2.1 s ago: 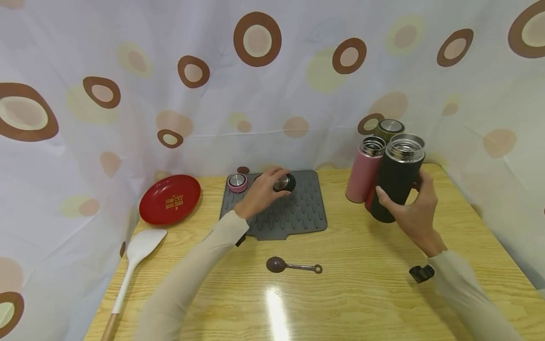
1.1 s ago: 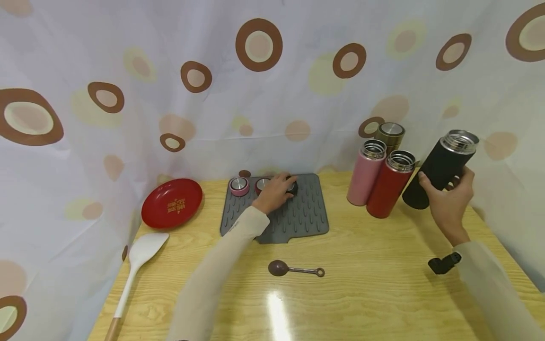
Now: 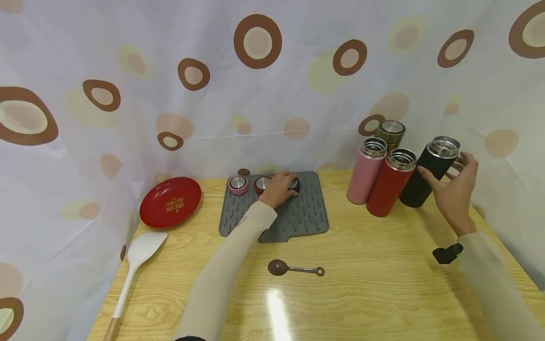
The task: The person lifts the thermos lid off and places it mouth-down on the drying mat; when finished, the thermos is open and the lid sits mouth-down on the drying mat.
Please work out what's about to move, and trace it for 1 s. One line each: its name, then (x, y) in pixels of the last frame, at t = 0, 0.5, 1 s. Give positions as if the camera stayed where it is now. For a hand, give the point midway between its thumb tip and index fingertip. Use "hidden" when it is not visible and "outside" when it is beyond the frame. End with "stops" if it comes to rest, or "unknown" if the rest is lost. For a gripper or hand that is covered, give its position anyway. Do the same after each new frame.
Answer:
right hand: (438, 158) (427, 120) (393, 135)

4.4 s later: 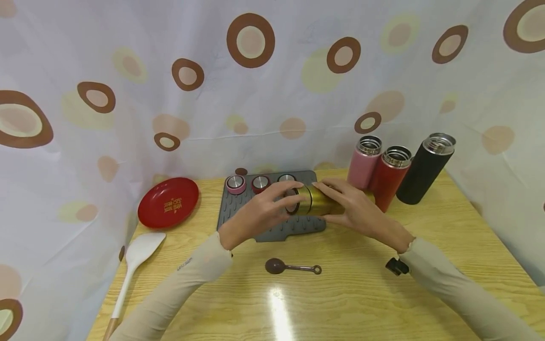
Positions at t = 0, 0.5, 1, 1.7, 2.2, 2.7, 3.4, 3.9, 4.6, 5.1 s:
gold thermos body: (332, 201) (331, 199) (331, 201) (331, 203) (330, 200) (331, 202) (331, 200) (329, 200) (368, 196) (428, 177)
gold thermos lid: (298, 200) (297, 198) (296, 200) (299, 201) (294, 199) (298, 201) (299, 199) (294, 196) (247, 184) (237, 197)
left hand: (305, 206) (306, 204) (301, 203) (300, 207) (307, 204) (302, 207) (301, 206) (304, 197) (263, 182) (252, 195)
right hand: (322, 201) (322, 199) (321, 201) (320, 203) (319, 201) (321, 203) (321, 202) (323, 201) (367, 187) (432, 164)

